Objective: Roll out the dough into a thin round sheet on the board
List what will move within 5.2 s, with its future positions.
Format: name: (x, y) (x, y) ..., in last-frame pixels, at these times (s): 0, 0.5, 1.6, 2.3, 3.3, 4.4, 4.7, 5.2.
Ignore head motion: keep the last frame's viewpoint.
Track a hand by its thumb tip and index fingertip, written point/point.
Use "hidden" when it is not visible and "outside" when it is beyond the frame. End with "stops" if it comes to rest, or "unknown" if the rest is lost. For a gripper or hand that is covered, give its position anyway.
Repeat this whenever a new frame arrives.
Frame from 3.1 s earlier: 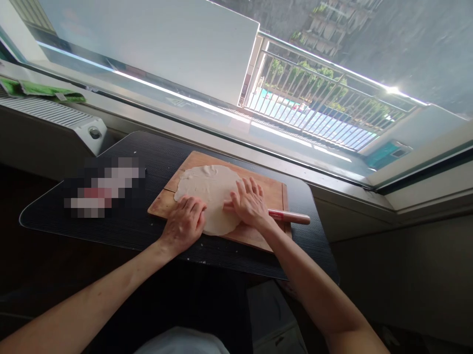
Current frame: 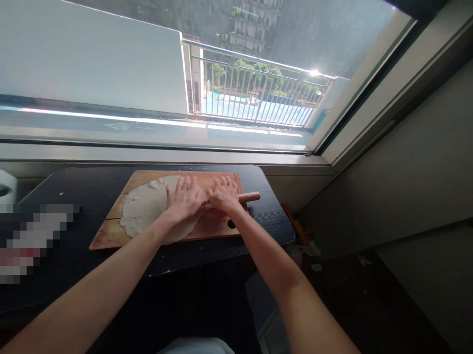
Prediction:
wooden rolling pin: (220, 203) (222, 204) (223, 199) (222, 198) (205, 194) (206, 194) stops
flat round dough sheet: (160, 207) (165, 208) (166, 210) (166, 210) (171, 211) (171, 214) (167, 211) (170, 210)
left hand: (198, 191)/(193, 179) (200, 194)/(198, 181) (201, 187)/(197, 176) (201, 187)/(196, 175) (176, 175)/(178, 170) (185, 186)/(180, 174) (179, 193)/(178, 180) (181, 190)/(178, 179)
right hand: (209, 189)/(213, 180) (210, 191)/(213, 183) (210, 185)/(213, 179) (210, 183)/(211, 181) (195, 183)/(198, 187) (194, 183)/(196, 175) (192, 192)/(194, 182) (192, 189)/(193, 181)

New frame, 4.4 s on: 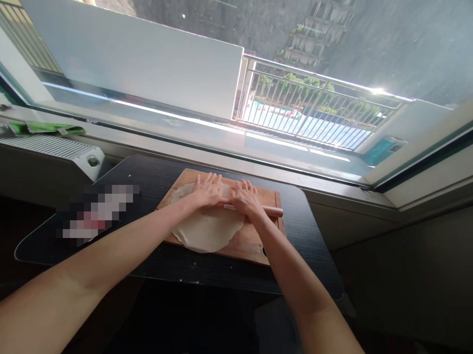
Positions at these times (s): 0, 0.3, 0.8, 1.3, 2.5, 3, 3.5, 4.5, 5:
wooden rolling pin: (242, 206) (244, 214) (245, 210) (245, 210) (242, 221) stops
left hand: (225, 193)/(221, 179) (219, 200)/(220, 185) (221, 197)/(220, 184) (222, 199)/(219, 185) (223, 207)/(225, 193) (224, 210)/(225, 194) (224, 208)/(225, 192) (225, 210)/(226, 194) (226, 212)/(227, 195)
right hand: (234, 193)/(236, 184) (232, 202)/(234, 191) (232, 198)/(233, 190) (231, 199)/(232, 190) (244, 208)/(244, 199) (242, 210)/(242, 199) (242, 206)/(244, 194) (238, 209)/(240, 197) (236, 209)/(238, 197)

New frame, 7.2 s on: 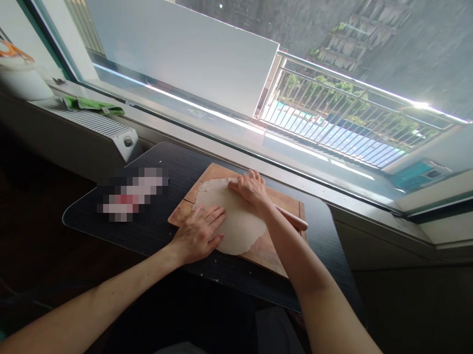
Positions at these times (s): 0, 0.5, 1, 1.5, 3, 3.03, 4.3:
wooden rolling pin: (267, 205) (266, 203) (264, 202) (262, 203) (257, 209) (257, 209) (258, 214)
left hand: (222, 232)/(228, 216) (223, 232)/(230, 216) (222, 233)/(229, 216) (222, 232)/(228, 216) (218, 225)/(222, 218) stops
right hand: (239, 178)/(240, 178) (237, 176)/(238, 176) (233, 177)/(234, 178) (232, 175)/(235, 174) (231, 186)/(231, 186) (232, 187)/(232, 187) (238, 183)/(237, 180)

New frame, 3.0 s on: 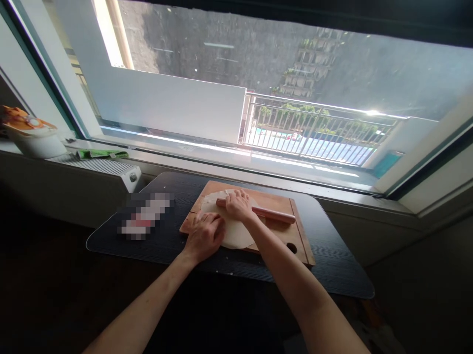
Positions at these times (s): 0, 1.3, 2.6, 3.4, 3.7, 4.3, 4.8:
wooden rolling pin: (255, 210) (257, 210) (257, 202) (256, 200) (254, 207) (254, 204) (258, 196)
left hand: (223, 227)/(226, 221) (222, 226)/(227, 220) (222, 227)/(226, 222) (223, 227)/(226, 222) (223, 227)/(226, 222) (223, 227)/(226, 222) (217, 197)/(217, 198)
right hand: (229, 195)/(229, 196) (234, 192)/(233, 190) (237, 186)/(238, 183) (234, 183)/(236, 181) (226, 192)/(228, 190) (227, 190)/(229, 187) (245, 192)/(245, 192)

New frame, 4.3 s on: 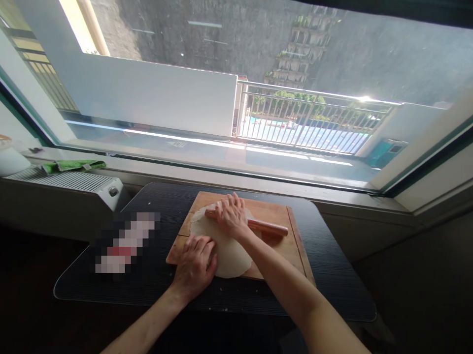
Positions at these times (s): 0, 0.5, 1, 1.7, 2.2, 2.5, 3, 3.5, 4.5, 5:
wooden rolling pin: (247, 222) (252, 213) (291, 226) (291, 225) (291, 225) (291, 225) (291, 225) (291, 225) (280, 222) (264, 226)
flat round dough sheet: (222, 240) (225, 236) (223, 235) (224, 238) (225, 233) (227, 232) (227, 231) (229, 230) (226, 237) (225, 238)
left hand: (213, 253)/(217, 245) (206, 214)/(208, 213) (219, 208)/(212, 206) (215, 211)/(212, 208) (214, 208)/(205, 210) (211, 206)/(206, 207) (206, 223)/(204, 224) (200, 217)/(200, 208) (221, 243)/(226, 231) (217, 249)/(220, 239)
right hand: (218, 205)/(220, 199) (237, 206)/(237, 204) (278, 215)/(276, 209) (235, 208)/(239, 208) (248, 212)/(250, 214) (254, 219)/(256, 225) (257, 223)/(259, 215) (255, 231)/(252, 222) (272, 221)/(268, 216) (243, 197)/(244, 198)

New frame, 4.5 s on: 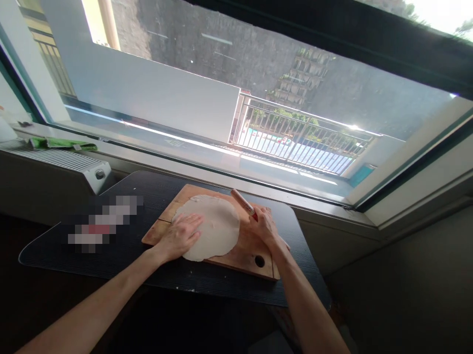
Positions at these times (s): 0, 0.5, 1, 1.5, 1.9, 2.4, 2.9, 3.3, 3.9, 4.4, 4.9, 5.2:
wooden rolling pin: (259, 218) (244, 221) (243, 224) (242, 227) (238, 223) (242, 216) (243, 212) (241, 213) (236, 222) (237, 220) (236, 216) (234, 220)
left hand: (201, 231)/(207, 221) (195, 234)/(200, 227) (196, 227)/(198, 230) (196, 226)/(200, 229) (196, 226)/(198, 229) stops
right hand: (252, 216)/(249, 213) (228, 192)/(229, 194) unknown

